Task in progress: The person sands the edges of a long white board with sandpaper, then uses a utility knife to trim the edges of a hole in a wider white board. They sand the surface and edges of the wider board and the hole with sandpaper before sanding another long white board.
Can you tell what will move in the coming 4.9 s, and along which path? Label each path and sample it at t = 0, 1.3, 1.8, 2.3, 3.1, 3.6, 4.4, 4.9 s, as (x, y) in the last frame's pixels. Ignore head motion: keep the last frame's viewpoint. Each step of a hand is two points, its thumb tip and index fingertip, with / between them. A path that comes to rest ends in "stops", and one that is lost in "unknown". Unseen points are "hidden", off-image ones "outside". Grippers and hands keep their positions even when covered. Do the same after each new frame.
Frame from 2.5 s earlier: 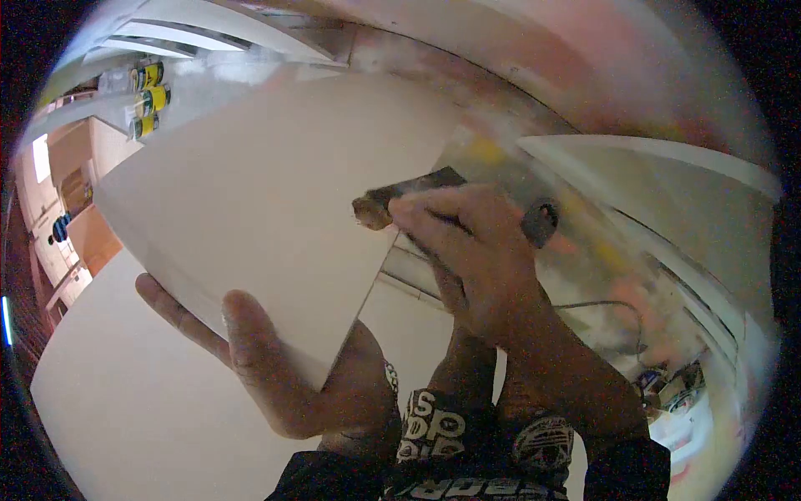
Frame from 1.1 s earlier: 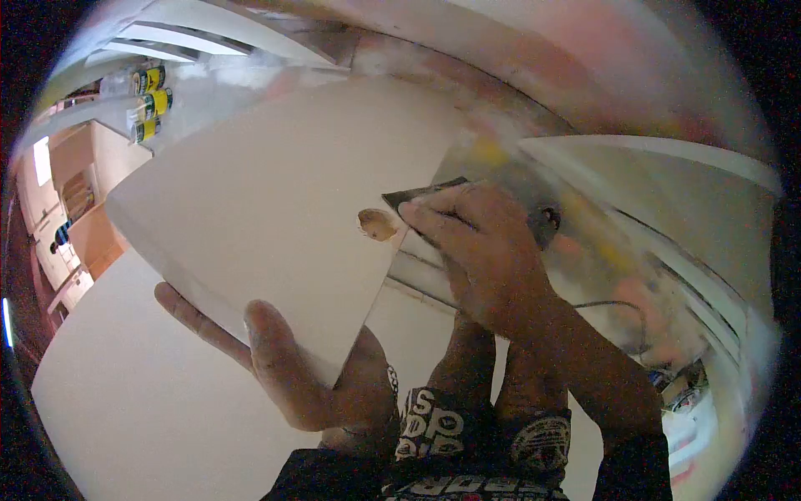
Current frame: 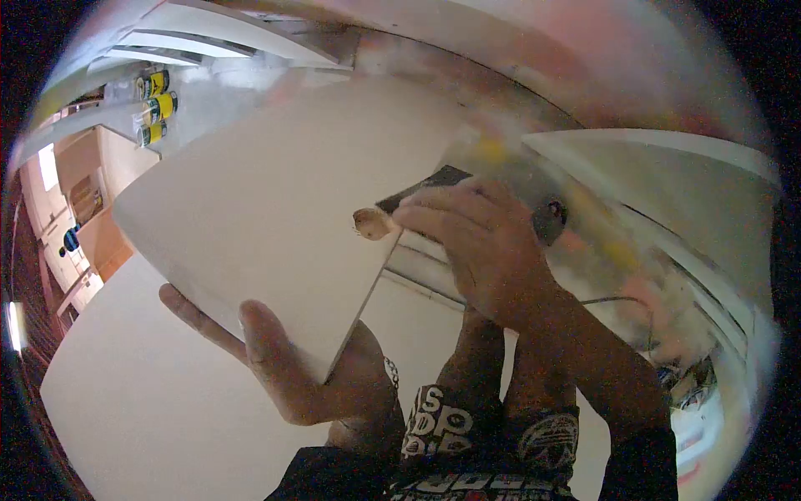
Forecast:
wide white board with a round hole: (290, 203) (307, 195) (312, 211) (312, 221) (315, 238) (318, 247) (328, 252) (328, 248)
dark folded sandpaper: (425, 190) (435, 211) (435, 210) (439, 223) (440, 212) (438, 222) (447, 239) (445, 236)
left hand: (319, 287)/(260, 289) (304, 302)/(255, 291) (302, 324)/(261, 311) (313, 302)/(263, 311) (322, 312)/(269, 326) (326, 319)/(283, 333) (325, 325)/(294, 338) (330, 317)/(288, 332)
right hand: (432, 253)/(401, 225) (434, 272)/(412, 242) (439, 270)/(413, 241) (436, 303)/(407, 266) (444, 268)/(420, 237) (449, 263)/(415, 241) (444, 291)/(415, 278) (443, 295)/(410, 277)

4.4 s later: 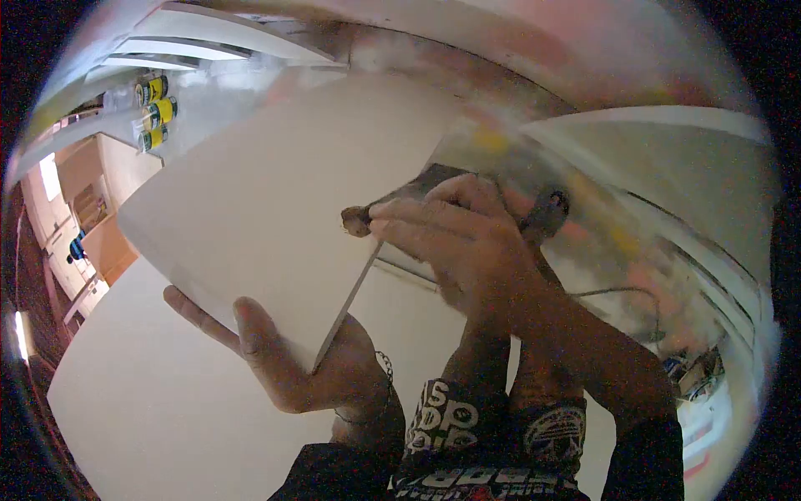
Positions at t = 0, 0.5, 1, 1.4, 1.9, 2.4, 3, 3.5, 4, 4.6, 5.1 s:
wide white board with a round hole: (288, 198) (285, 191) (288, 191) (291, 194) (294, 199) (306, 198) (312, 187) (330, 184) (307, 196) (289, 177) (282, 154)
dark folded sandpaper: (419, 190) (415, 185) (412, 184) (420, 201) (425, 198) (431, 192) (463, 154) (441, 175) (422, 197) (407, 173) (386, 171)
left hand: (289, 281)/(246, 282) (292, 269)/(238, 273) (286, 271)/(238, 274) (300, 269)/(236, 280) (302, 273)/(241, 291) (307, 287)/(248, 295) (301, 273)/(234, 282) (299, 267)/(227, 281) (311, 280)/(218, 299) (278, 295)/(240, 259) (263, 263)/(217, 227)
right hand: (421, 248)/(386, 232) (419, 251)/(378, 228) (420, 232)/(388, 214) (412, 267)/(375, 239) (423, 261)/(392, 239) (440, 254)/(403, 228) (487, 204)/(471, 163) (453, 223)/(438, 177) (427, 250)/(430, 219) (416, 223)/(415, 191) (402, 221)/(391, 178)

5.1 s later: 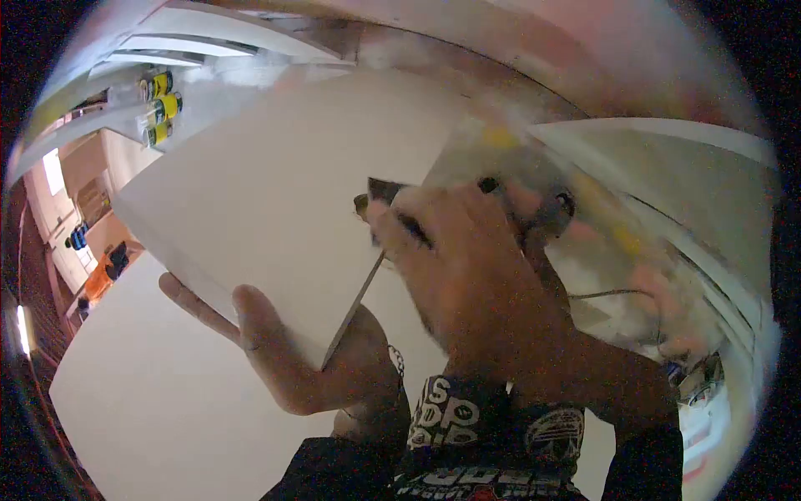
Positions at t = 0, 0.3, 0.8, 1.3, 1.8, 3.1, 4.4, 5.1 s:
wide white board with a round hole: (293, 188) (290, 194) (269, 210) (284, 210) (299, 199) (271, 165) (204, 278) (189, 296)
dark folded sandpaper: (392, 197) (403, 194) (383, 198) (375, 222) (450, 263) (476, 193) (462, 285) (227, 362)
left hand: (278, 292)/(233, 259) (276, 310)/(229, 286) (273, 298)/(235, 277) (276, 279)/(224, 287) (256, 276)/(181, 256) (161, 239)/(142, 194) (182, 294)/(153, 251) (170, 321)/(171, 275)
right hand: (407, 246)/(397, 204) (414, 245)/(399, 208) (395, 249)/(383, 209) (391, 273)/(372, 240) (462, 263)/(455, 193) (480, 221)/(488, 190) (479, 317)/(470, 271) (261, 380)/(219, 364)

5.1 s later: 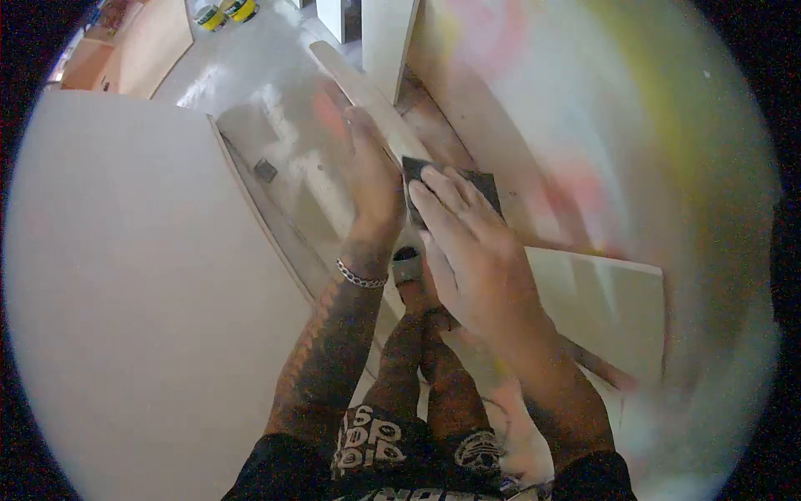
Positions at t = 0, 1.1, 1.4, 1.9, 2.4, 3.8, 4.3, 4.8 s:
wide white board with a round hole: (382, 123) (210, 46) (79, 107) hidden hidden hidden hidden hidden
dark folded sandpaper: (451, 194) (393, 219) (179, 149) (63, 246) (76, 178) (197, 202) (149, 141) (97, 153)
left hand: (350, 110)/(343, 91) (241, 102)/(274, 88) (131, 115)/(156, 97) (47, 185)/(59, 167) (65, 107)/(75, 96) (129, 55)/(155, 43) (110, 82)/(156, 58) (103, 126)/(139, 103)
right hand: (443, 236)/(425, 190) (377, 295)/(344, 223) (173, 206)/(157, 162) (65, 282)/(60, 253) (69, 202)/(76, 180) (186, 166)/(230, 145) (158, 88)/(195, 68) (100, 117)/(137, 106)

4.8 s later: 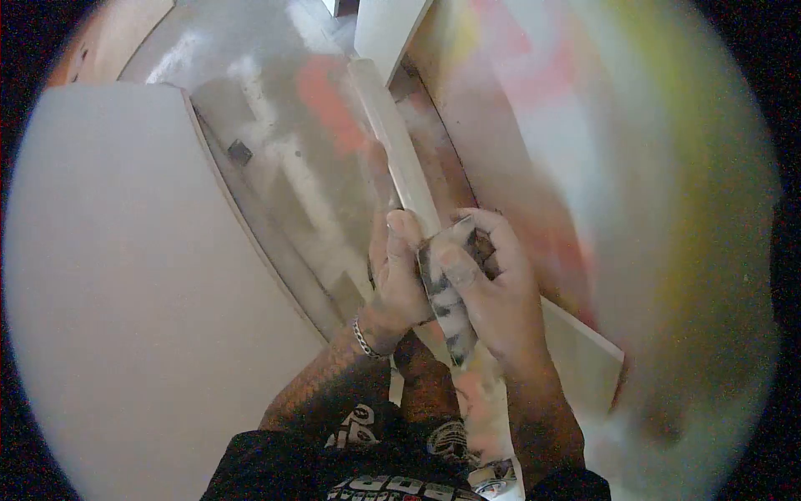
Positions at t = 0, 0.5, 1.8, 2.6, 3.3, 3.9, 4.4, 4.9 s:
wide white board with a round hole: (416, 200) (403, 207) (421, 213) (536, 325) (596, 162) (674, 231) stops
dark folded sandpaper: (453, 286) (420, 184) (377, 118) (512, 451) (541, 441) (560, 445) (586, 450) (624, 451)
long white board: (569, 351) (569, 351) (569, 351) (569, 351) (569, 351) (569, 351) (621, 350) (595, 365)
left hand: (387, 219)/(428, 200) (359, 194)/(405, 179) (324, 166)/(379, 142) (423, 76)/outside unknown
right hand: (438, 241)/(446, 218) (394, 116)/(409, 112) (340, 40)/(354, 47) (503, 445)/(514, 421) (541, 431)/(544, 418) (569, 436)/(564, 429) (587, 456)/(592, 441) (602, 458)/(637, 446)

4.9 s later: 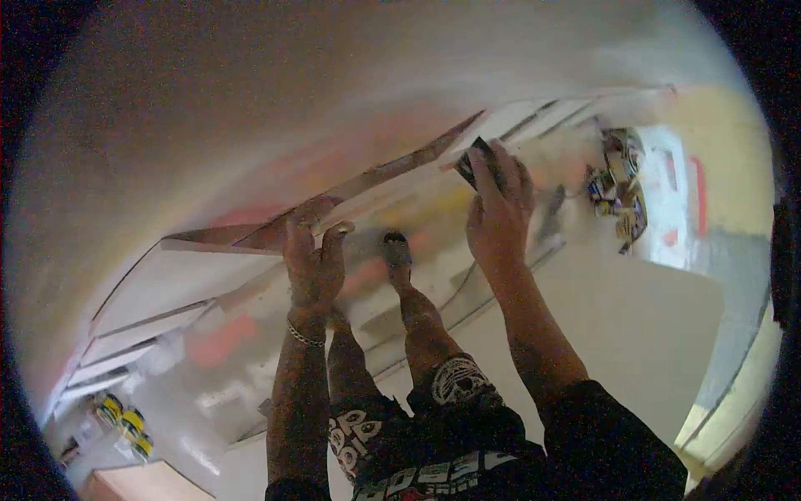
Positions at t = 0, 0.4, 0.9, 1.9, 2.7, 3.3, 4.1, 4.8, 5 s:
dark folded sandpaper: (482, 167) (400, 211) (487, 185) (376, 225) (388, 204) (362, 230) (380, 229) (348, 248) (460, 182)
long white board: (382, 185) (365, 206) (396, 208) (362, 205) (369, 206) (366, 205) (358, 218) (362, 199) (366, 213)
left hand: (335, 223)/(328, 207) (300, 251)/(299, 232) (320, 252)/(320, 226) (325, 236)/(324, 216) (335, 233)/(328, 214) (330, 240)/(323, 222) (332, 248)/(321, 232) (330, 257)/(326, 240) (331, 250)/(322, 238)
right hand: (483, 199)/(476, 149) (419, 240)/(384, 196) (487, 208)/(463, 168) (345, 250)/(338, 203) (366, 231)/(358, 194) (347, 251)/(338, 215) (356, 257)/(343, 223) (341, 277)/(314, 243) (436, 206)/(428, 165)

